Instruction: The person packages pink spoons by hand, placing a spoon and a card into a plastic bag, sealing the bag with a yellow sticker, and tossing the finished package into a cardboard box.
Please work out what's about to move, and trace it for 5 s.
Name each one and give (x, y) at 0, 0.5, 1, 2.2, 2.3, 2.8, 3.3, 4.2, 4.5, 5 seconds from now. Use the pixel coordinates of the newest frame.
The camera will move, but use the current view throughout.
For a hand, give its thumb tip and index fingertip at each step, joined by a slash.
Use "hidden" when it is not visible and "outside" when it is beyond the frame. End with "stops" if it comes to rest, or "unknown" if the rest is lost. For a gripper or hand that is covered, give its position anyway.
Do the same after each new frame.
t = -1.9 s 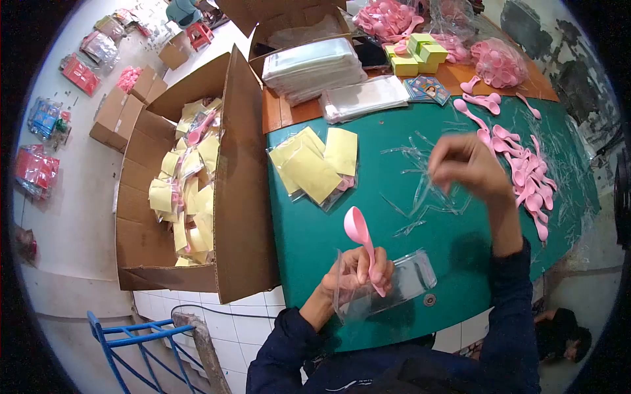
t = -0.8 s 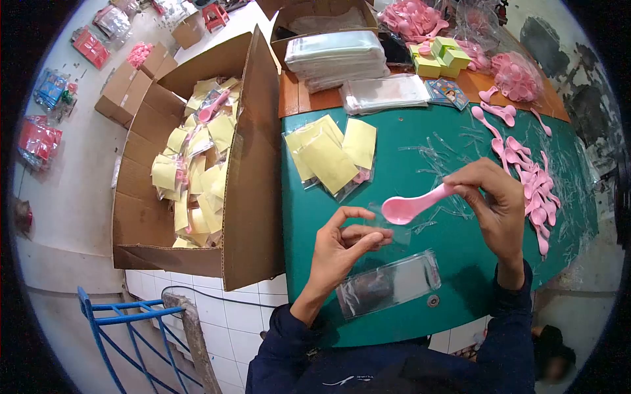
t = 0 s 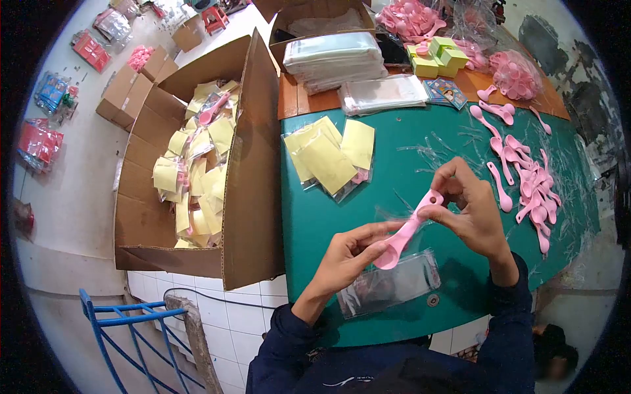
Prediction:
pink plastic spoon: (406, 232) (389, 247) (371, 268) (379, 266) (381, 275) (386, 273) (403, 254) (379, 263) (372, 266) (376, 263)
clear plastic bag: (393, 239) (384, 245) (387, 229) (399, 252) (399, 262) (391, 261) (403, 240) (368, 233) (365, 243) (365, 241)
picture card with yellow back: (447, 92) (447, 92) (448, 90) (416, 246) (408, 259) (392, 258) (396, 238) (368, 225) (365, 237) (365, 234)
left hand: (388, 244)/(398, 223) (381, 235)/(400, 236) (369, 226)/(392, 223) (390, 251)/(399, 228) (392, 258)/(402, 235) (383, 264)/(380, 211) (376, 263)/(365, 200) (346, 285)/(335, 251) (349, 283)/(335, 247) (354, 285)/(368, 280)
right hand: (420, 211)/(436, 187) (407, 227)/(410, 210) (454, 96)/(461, 90) (429, 243)/(430, 216) (417, 258)/(419, 228) (406, 246)/(411, 237) (420, 235)/(430, 230) (363, 299)/(364, 287) (361, 320)/(362, 308) (432, 241)/(422, 211)

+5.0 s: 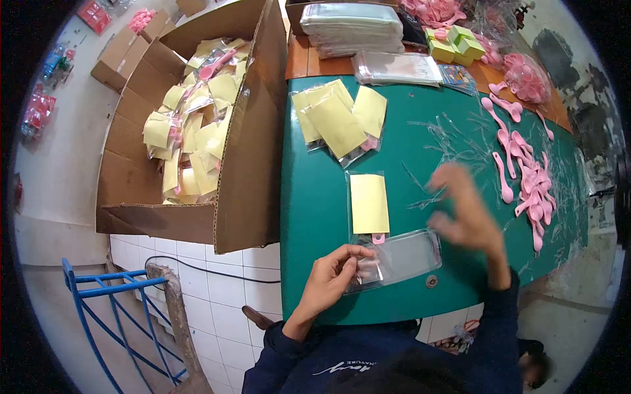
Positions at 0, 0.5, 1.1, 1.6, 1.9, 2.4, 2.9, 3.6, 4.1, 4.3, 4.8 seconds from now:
pink plastic spoon: (378, 236) (389, 242) (390, 238) (391, 239) (391, 243) (369, 127) stops
clear plastic bag: (368, 212) (372, 221) (368, 214) (369, 215) (366, 214) (346, 108) stops
picture card with yellow back: (370, 204) (373, 211) (368, 210) (369, 210) (365, 209) (344, 104) stops
pink plastic spoon: (503, 178) (503, 178) (503, 178) (503, 178) (503, 178) (506, 166) (425, 214) (434, 217) (442, 220) (439, 215) (430, 208)
clear plastic bag: hidden hidden hidden hidden hidden (421, 251) (409, 259) (413, 259) (403, 258) (399, 236) (398, 220)
left hand: (356, 258)/(371, 253) (366, 262)/(363, 251) (366, 251)/(359, 248) (362, 250)/(346, 226) (362, 241)/(351, 208) (415, 245)/(416, 225) (405, 247)/(402, 240) (402, 266)/(402, 254) (405, 251)/(404, 236) (401, 232)/(401, 223) (395, 220)/(399, 205)
right hand: (442, 217)/(436, 184) (401, 252)/(402, 243) (400, 226)/(402, 225) (399, 228)/(392, 216) (438, 207)/(435, 194) (513, 170)/(518, 164) (478, 173)/(472, 174) (404, 233)/(389, 220) (444, 209)/(440, 178) (445, 201)/(445, 175) (446, 198)/(448, 181)

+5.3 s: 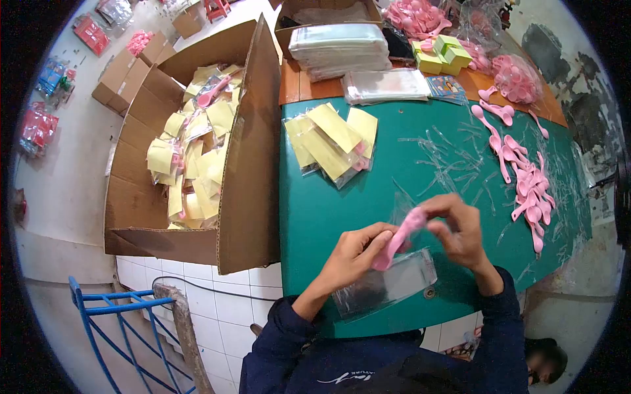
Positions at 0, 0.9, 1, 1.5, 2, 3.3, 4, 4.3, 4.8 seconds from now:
pink plastic spoon: (398, 239) (366, 242) (369, 244) (386, 252) (393, 261) hidden hidden hidden (386, 239)
clear plastic bag: (394, 232) (377, 215) (380, 220) (401, 240) (408, 247) (388, 188) (377, 213) (374, 221) (373, 218)
picture card with yellow back: (447, 87) (435, 111) (429, 159) (418, 238) (416, 245) (385, 184) (377, 204) (374, 213) (372, 208)
left hand: (389, 233)/(398, 232) (370, 212)/(385, 208) (373, 215)/(387, 213) (388, 238)/(392, 236) (398, 249)/(404, 218) (363, 229)/(345, 195) (366, 255)/(352, 221) (369, 255)/(354, 217) (369, 250)/(373, 243)
right hand: (427, 223)/(423, 212) (453, 100)/(453, 97) (452, 147)/(454, 139) (439, 230)/(443, 215) (427, 245)/(438, 225) (410, 220)/(411, 196) (384, 275)/(387, 262) (380, 283)/(384, 274) (445, 215)/(445, 176)

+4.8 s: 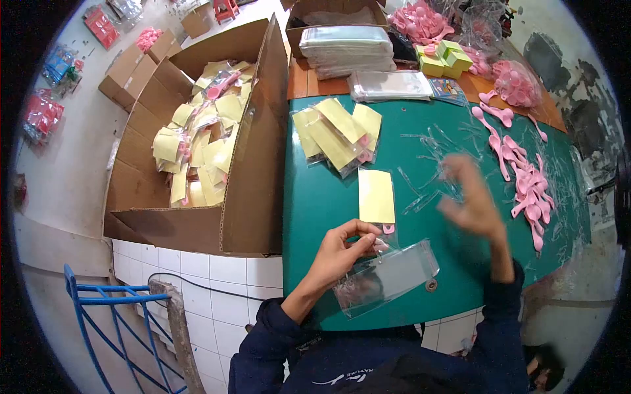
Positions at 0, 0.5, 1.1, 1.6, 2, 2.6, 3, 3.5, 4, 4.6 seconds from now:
pink plastic spoon: (388, 229) (397, 225) (397, 228) (396, 229) (370, 165) (338, 163) stops
clear plastic bag: (377, 207) (380, 208) (378, 204) (378, 206) (346, 137) (325, 136) stops
picture card with yellow back: (376, 197) (380, 199) (377, 201) (377, 201) (344, 132) (326, 132) stops
pink plastic spoon: (500, 157) (500, 157) (500, 157) (500, 157) (500, 157) (510, 151) (454, 194) (442, 204) (436, 206) (415, 227)
clear plastic bag: hidden hidden hidden hidden (393, 275) (409, 264) (402, 246) (403, 228) (404, 218) (411, 220)
left hand: (373, 236)/(376, 231) (367, 238)/(370, 217) (378, 234)/(370, 232) (375, 230)/(367, 214) (343, 166)/(334, 139) (410, 257)/(408, 243) (398, 236)/(399, 229) (391, 221)/(388, 216) (393, 225)/(390, 209) (395, 224)/(400, 225)
right hand: (447, 203)/(446, 165) (409, 235)/(412, 224) (404, 222)/(409, 222) (402, 223)/(399, 204) (497, 167)/(503, 158) (515, 154)/(518, 145) (475, 168)/(466, 162) (453, 185)/(453, 175) (459, 189)/(470, 184) (440, 209)/(442, 202)

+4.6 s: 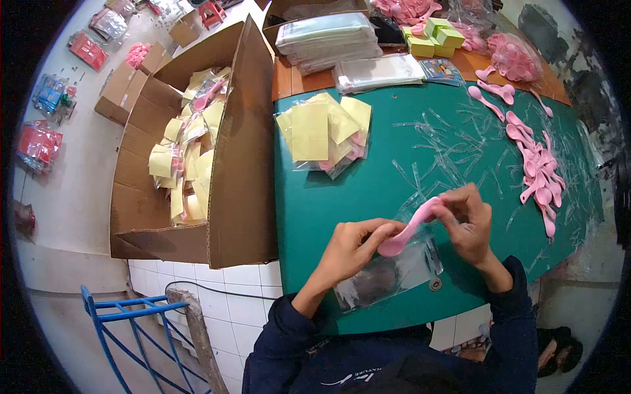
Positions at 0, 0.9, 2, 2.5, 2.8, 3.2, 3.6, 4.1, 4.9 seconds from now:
pink plastic spoon: (409, 229) (324, 285) (375, 274) (371, 272) (374, 262) (383, 236) (386, 230) (386, 219) (377, 200)
clear plastic bag: (403, 223) (348, 267) (385, 257) (391, 250) (389, 248) (390, 220) (381, 215) (389, 202) (383, 191)
picture card with yellow back: (441, 71) (438, 69) (428, 194) (409, 234) (399, 240) (394, 213) (387, 205) (385, 198) (381, 183)
clear plastic bag: hidden (374, 298) (401, 309) (382, 315) (361, 301) stops
left hand: (388, 226)/(395, 225) (311, 224)/(348, 246) (384, 224)/(399, 222) (388, 231)/(393, 220) (391, 234)/(370, 196) (366, 224)/(346, 180) (367, 229)/(358, 186) (357, 217)/(354, 188) (349, 209)/(324, 177)
right hand: (436, 206)/(439, 199) (446, 66)/(455, 62) (450, 176)/(451, 171) (428, 224)/(437, 207) (412, 244)/(421, 225) (429, 208)/(439, 200) (466, 183)/(457, 177) (491, 103)/(485, 91) (427, 192)/(417, 174)

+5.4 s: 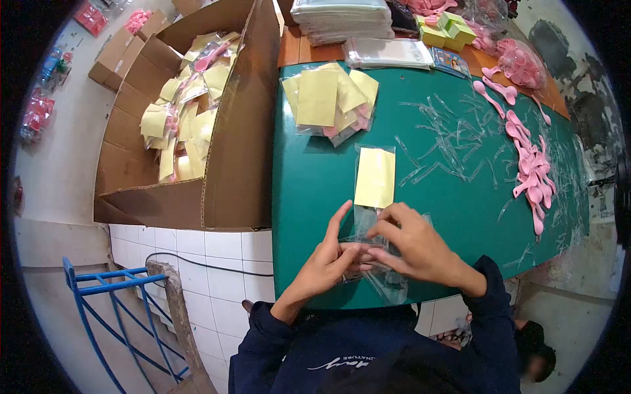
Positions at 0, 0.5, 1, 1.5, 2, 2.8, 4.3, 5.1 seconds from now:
pink plastic spoon: (387, 181) (381, 200) (375, 216) (371, 227) (378, 223) (386, 243) (389, 253) (367, 168)
clear plastic bag: (375, 187) (371, 197) (372, 192) (364, 202) (369, 199) (374, 218) (373, 224) (350, 133)
picture card with yellow back: (375, 178) (372, 187) (373, 181) (364, 193) (370, 190) (374, 210) (373, 221) (350, 126)
thin stack of clear plastic bags: (385, 248) (385, 248) (385, 248) (388, 216) (394, 199) (372, 209) stops
left hand: (356, 243)/(346, 206) (355, 247)/(344, 205) (356, 238)/(336, 199) (362, 257)/(348, 212) (361, 258)/(359, 218) (366, 264)/(363, 244) (363, 257)/(359, 254) (345, 168)/(333, 126)
right hand: (375, 252)/(377, 235) (363, 268)/(366, 257) (499, 157)/(501, 150) (387, 230)/(385, 218) (380, 232)/(379, 220) (395, 253)/(398, 242) (398, 241)/(401, 237) (505, 196)/(500, 178)

